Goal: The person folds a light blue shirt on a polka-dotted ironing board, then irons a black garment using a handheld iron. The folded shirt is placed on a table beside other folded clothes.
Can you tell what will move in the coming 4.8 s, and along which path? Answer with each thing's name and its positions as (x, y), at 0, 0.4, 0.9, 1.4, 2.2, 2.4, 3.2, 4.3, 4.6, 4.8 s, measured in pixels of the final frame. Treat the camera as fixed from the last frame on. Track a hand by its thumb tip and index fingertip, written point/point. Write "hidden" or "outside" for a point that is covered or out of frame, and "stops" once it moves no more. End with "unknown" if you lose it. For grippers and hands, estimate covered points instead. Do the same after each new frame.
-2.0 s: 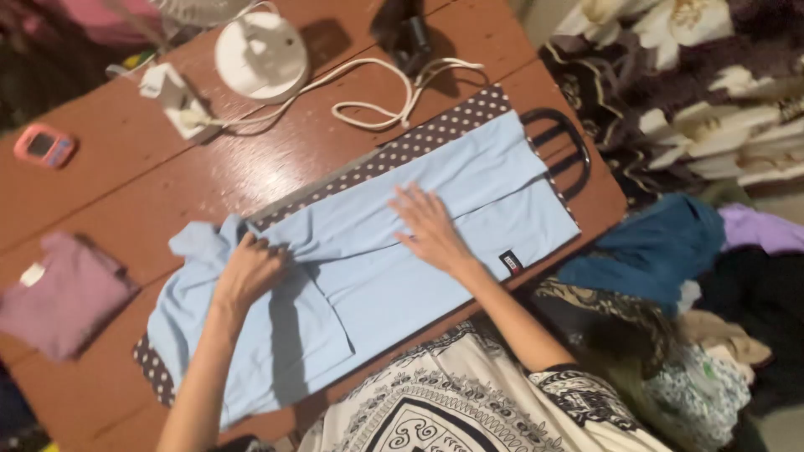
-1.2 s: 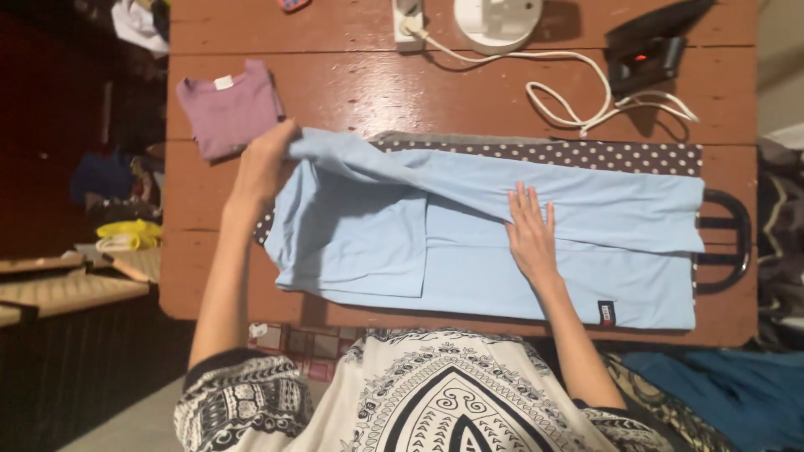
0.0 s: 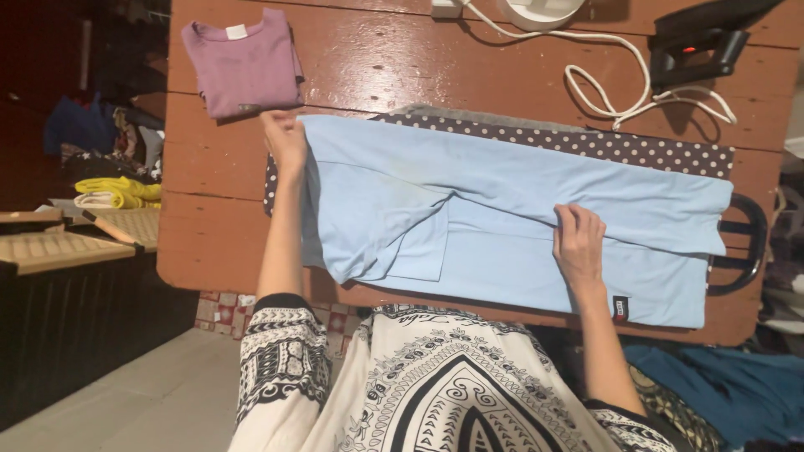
light blue T-shirt: (502, 223) (493, 220) (499, 211) (486, 214) (482, 215) (496, 219) (475, 212) (472, 216) (469, 212) (471, 209)
left hand: (297, 119)/(285, 111) (432, 212)/(440, 191) (419, 199)/(427, 185) (425, 220)/(411, 213) (383, 138)/(369, 120) (341, 136)/(323, 123) (285, 159)/(284, 148) (354, 225)/(344, 209) (296, 243)/(290, 236) (300, 273)/(299, 260)
right hand: (559, 227)/(559, 206) (573, 225)/(580, 211) (653, 235)/(660, 217) (679, 270)/(691, 261) (642, 180)/(674, 160) (566, 193)/(593, 161) (362, 260)/(335, 249) (401, 226)/(392, 210) (395, 267)/(397, 260) (408, 280)/(403, 273)

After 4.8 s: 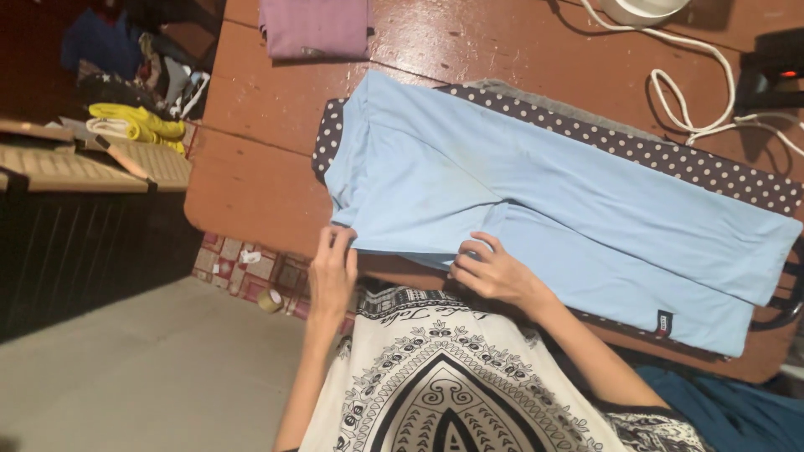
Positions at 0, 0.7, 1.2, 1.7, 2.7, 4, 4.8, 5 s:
light blue T-shirt: (546, 213) (541, 225) (552, 231) (554, 231) (557, 236) (544, 224) (548, 217) (513, 204)
left hand: (350, 247)/(352, 233) (379, 257)/(377, 244) (401, 121)/(385, 123) (401, 121)/(384, 114) (379, 101)/(357, 89) (575, 287)/(598, 249) (560, 202)/(567, 189) (460, 163)/(478, 145)
right hand: (462, 274)/(458, 267) (381, 258)/(380, 216) (517, 191)/(528, 173) (513, 202)/(517, 179) (531, 250)/(563, 220) (738, 294)/(782, 307) (638, 227)/(657, 199) (477, 199)/(506, 159)

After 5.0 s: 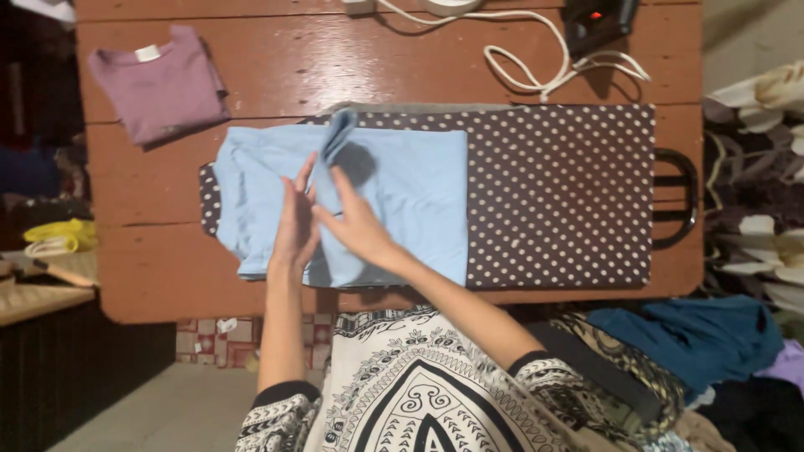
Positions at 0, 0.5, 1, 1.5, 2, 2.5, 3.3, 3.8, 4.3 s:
light blue T-shirt: (358, 203) (336, 210) (304, 202) (303, 201) (322, 201) (329, 199) (339, 193) (392, 183) (406, 181)
left hand: (286, 184)/(312, 162) (261, 191)/(264, 186) (245, 212)/(231, 200) (240, 223)/(225, 207) (288, 209)/(269, 185) (290, 209)/(270, 186) (367, 229)/(350, 197) (445, 201)/(430, 168) (357, 165)/(332, 139)
right hand: (316, 211)/(334, 167) (255, 237)/(255, 185) (255, 146)/(244, 124) (288, 135)/(277, 125) (324, 137)/(327, 136) (456, 82)/(459, 34) (423, 196)/(447, 166) (484, 185)/(501, 155) (466, 174)/(477, 144)

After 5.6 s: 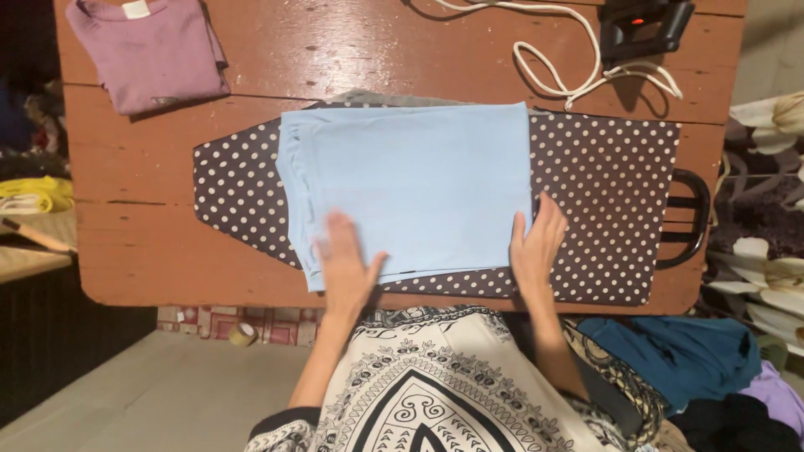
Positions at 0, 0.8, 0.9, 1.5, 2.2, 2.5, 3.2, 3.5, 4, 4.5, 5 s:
light blue T-shirt: (408, 192) (342, 199) (341, 194) (326, 199) (398, 204) (407, 211) (390, 204) (350, 201) (186, 184) stops
folded pink shirt: (151, 54) (151, 54) (151, 54) (151, 54) (151, 54) (151, 54) (151, 54) (151, 54) (151, 54) (141, 94) (144, 127)
left hand: (385, 253)/(346, 218) (392, 256)/(403, 248) (383, 256)/(397, 249) (371, 217)/(330, 185) (276, 183)/(310, 172) (331, 206)/(316, 206) (323, 218)/(305, 218) (302, 226)/(293, 227) (113, 169)/(117, 173) (92, 97)/(87, 110) (73, 150)/(111, 134)
right hand: (519, 213)/(544, 191) (292, 208)/(299, 158) (287, 213)/(295, 166) (389, 217)/(408, 187) (438, 256)/(401, 236) (456, 236)/(459, 204) (440, 243)/(475, 207) (425, 208)/(454, 177) (201, 114)/(202, 70) (148, 69)/(174, 81) (184, 90)/(198, 101)

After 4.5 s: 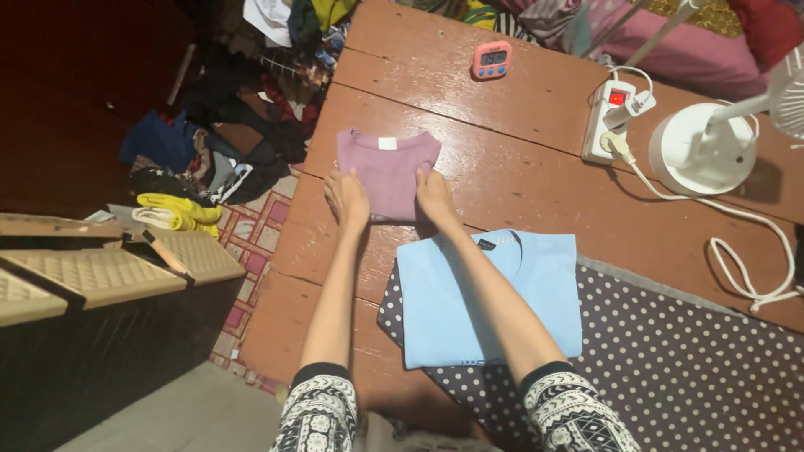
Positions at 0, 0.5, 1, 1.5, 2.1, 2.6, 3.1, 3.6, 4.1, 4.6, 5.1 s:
light blue T-shirt: (487, 299) (487, 299) (501, 272) (477, 274) (344, 146) (446, 242) stops
folded pink shirt: (388, 176) (463, 241) (503, 289) (481, 281) (354, 154) (411, 197) stops
left hand: (355, 169)/(339, 174) (409, 246)/(417, 230) (451, 290)/(409, 272) (437, 279)/(422, 268) (328, 186)/(302, 178) (344, 269)/(340, 255) (503, 400)/(512, 388) outside outside outside outside
right hand: (418, 167)/(423, 176) (524, 232)/(514, 235) (537, 285)/(572, 270) (517, 266)/(533, 257) (399, 155)/(418, 131) (472, 272)/(479, 255) (578, 451)/(585, 443) outside outside outside outside

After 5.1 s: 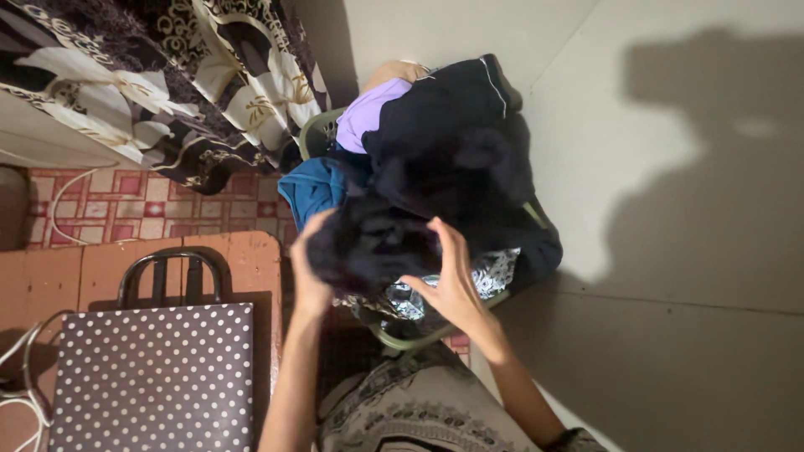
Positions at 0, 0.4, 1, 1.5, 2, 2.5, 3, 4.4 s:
black garment: (415, 220) (278, 239) (212, 267) (126, 311) (113, 350) outside (141, 415) (92, 386)
left hand: (341, 238)/(345, 212) (241, 275)/(235, 258) (203, 323)/(185, 310) (94, 432)/(57, 444) (132, 376)/(64, 406) outside outside (108, 361)/(23, 365)
right hand: (405, 278)/(442, 220) (428, 226)/(422, 169) (269, 176)/(243, 140) (183, 357)/(82, 346) (292, 216)/(235, 186) (92, 348)/(14, 349) (278, 320)/(205, 270) (198, 221)/(191, 233)

